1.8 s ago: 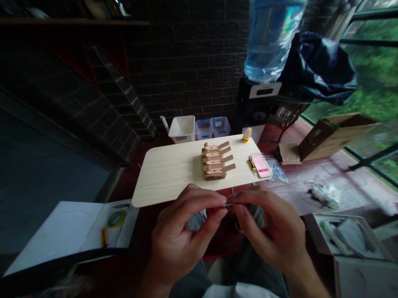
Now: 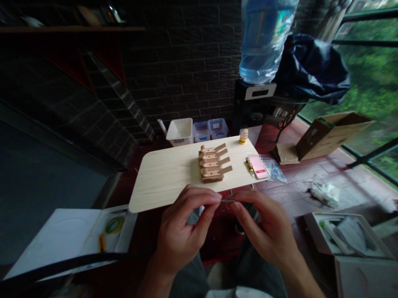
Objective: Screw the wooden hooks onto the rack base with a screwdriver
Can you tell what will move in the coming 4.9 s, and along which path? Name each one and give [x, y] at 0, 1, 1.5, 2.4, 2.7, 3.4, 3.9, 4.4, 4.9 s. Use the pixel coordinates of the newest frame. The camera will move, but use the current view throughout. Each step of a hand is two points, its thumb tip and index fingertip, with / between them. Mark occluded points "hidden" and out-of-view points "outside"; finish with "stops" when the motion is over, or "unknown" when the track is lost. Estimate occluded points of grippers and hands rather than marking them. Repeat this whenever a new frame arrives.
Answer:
small metal screw: [228, 201] [230, 207] [228, 209] [223, 208] [222, 207] [224, 209] [226, 207] [225, 206] [222, 200]
left hand: [211, 205]/[219, 205] [215, 208]/[222, 209] [214, 210]/[220, 212] [215, 210]/[219, 207] [213, 211]/[218, 207] [215, 212]/[218, 209] [217, 211]/[222, 209] [215, 210]/[220, 207] [214, 204]/[218, 199]
right hand: [231, 210]/[227, 205] [236, 214]/[234, 216] [235, 211]/[231, 221] [225, 215]/[221, 211] [225, 214]/[219, 212] [227, 217]/[222, 212] [230, 214]/[224, 210] [230, 212]/[222, 210] [227, 206]/[221, 203]

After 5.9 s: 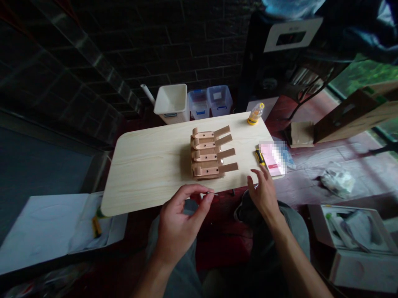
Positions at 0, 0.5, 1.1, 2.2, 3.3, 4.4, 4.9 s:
yellow and black screwdriver: [260, 158] [251, 159] [242, 158] [250, 146] [252, 151] stops
left hand: [208, 195]/[206, 192] [209, 189]/[208, 187] [197, 175]/[196, 172] [212, 170]/[210, 168] [211, 173]/[209, 170] [214, 175]/[214, 172] [213, 174]/[213, 170]
right hand: [249, 177]/[250, 170] [247, 168]/[248, 160] [242, 155]/[243, 149] [256, 137]/[251, 140] [265, 138]/[257, 151] [263, 139]/[252, 140] [262, 139]/[252, 138]

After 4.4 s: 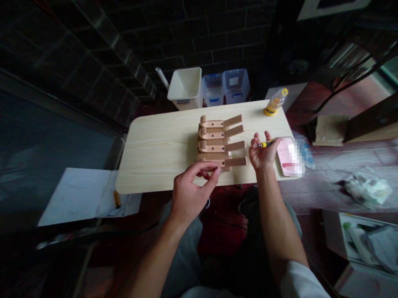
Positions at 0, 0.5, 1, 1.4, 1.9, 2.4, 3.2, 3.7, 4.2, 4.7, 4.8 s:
yellow and black screwdriver: [264, 145] [264, 146] [262, 146] [262, 146] [264, 150] [258, 158] [254, 162] [258, 155] [261, 154] stops
left hand: [217, 170]/[217, 167] [216, 168]/[217, 164] [220, 165]/[222, 163] [220, 164]/[224, 163] [211, 156]/[212, 154] [205, 159]/[205, 156] [206, 162]/[205, 158] [219, 162]/[224, 161] [221, 163]/[225, 162] stops
right hand: [281, 133]/[267, 133] [280, 132]/[267, 131] [280, 130]/[263, 128] [279, 130]/[262, 132] [263, 135]/[258, 149] [248, 154]/[249, 164] [239, 160]/[238, 161] [249, 148]/[241, 155] [253, 146]/[244, 154] stops

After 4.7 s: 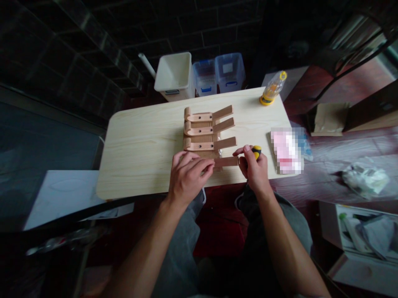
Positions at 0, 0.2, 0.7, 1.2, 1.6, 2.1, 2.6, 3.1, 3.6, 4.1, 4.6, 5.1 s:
yellow and black screwdriver: [255, 153] [255, 153] [255, 152] [255, 152] [254, 152] [254, 152] [259, 152] [297, 157] [226, 154] [223, 155] [222, 161] [224, 163]
left hand: [210, 164]/[214, 166] [211, 164]/[215, 165] [211, 164]/[214, 166] [211, 163]/[213, 167] [212, 164]/[215, 164] [212, 163]/[215, 163] [212, 163]/[214, 163] [211, 164]/[212, 164] [211, 165]/[211, 166] [212, 166]/[211, 167] [211, 166]/[211, 166] [202, 189]/[204, 186]
right hand: [245, 146]/[236, 155] [245, 146]/[236, 155] [244, 146]/[235, 155] [245, 146]/[234, 156] [246, 146]/[235, 155] [245, 146]/[235, 155] [251, 144]/[239, 156] [339, 130]/[294, 150] [211, 146]/[222, 155] [206, 150]/[218, 157] [206, 161]/[214, 163] [206, 161]/[217, 165]

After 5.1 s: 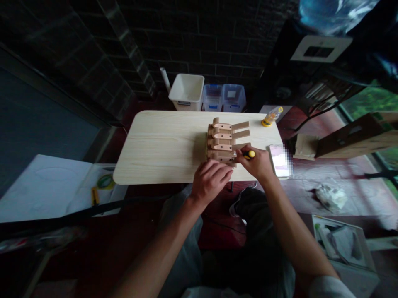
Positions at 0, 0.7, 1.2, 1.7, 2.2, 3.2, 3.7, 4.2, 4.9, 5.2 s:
yellow and black screwdriver: [248, 155] [245, 155] [245, 154] [242, 152] [227, 147] [234, 142] [232, 140] [229, 135] [220, 134] [221, 133]
wooden rack with hooks: [221, 143] [221, 145] [221, 144] [220, 143] [221, 142] [234, 144] stops
left hand: [231, 171]/[232, 169] [229, 167]/[226, 160] [228, 170]/[227, 166] [222, 165]/[217, 157] [215, 158]/[213, 152] [221, 150]/[221, 148] [219, 150]/[220, 147] stops
right hand: [236, 151]/[240, 157] [232, 152]/[238, 157] [232, 151]/[238, 157] [229, 150]/[232, 155] [216, 148]/[221, 150] [222, 140]/[226, 143] [221, 138]/[224, 142] [218, 137]/[221, 140] [216, 138]/[218, 134] [221, 137]/[216, 126]

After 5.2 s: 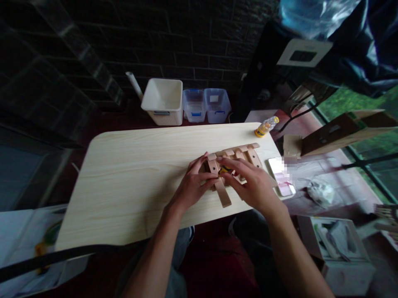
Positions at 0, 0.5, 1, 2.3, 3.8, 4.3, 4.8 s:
right hand: [224, 177]/[216, 162] [226, 179]/[216, 164] [226, 182]/[213, 164] [226, 183]/[213, 164] [224, 181]/[223, 170] stops

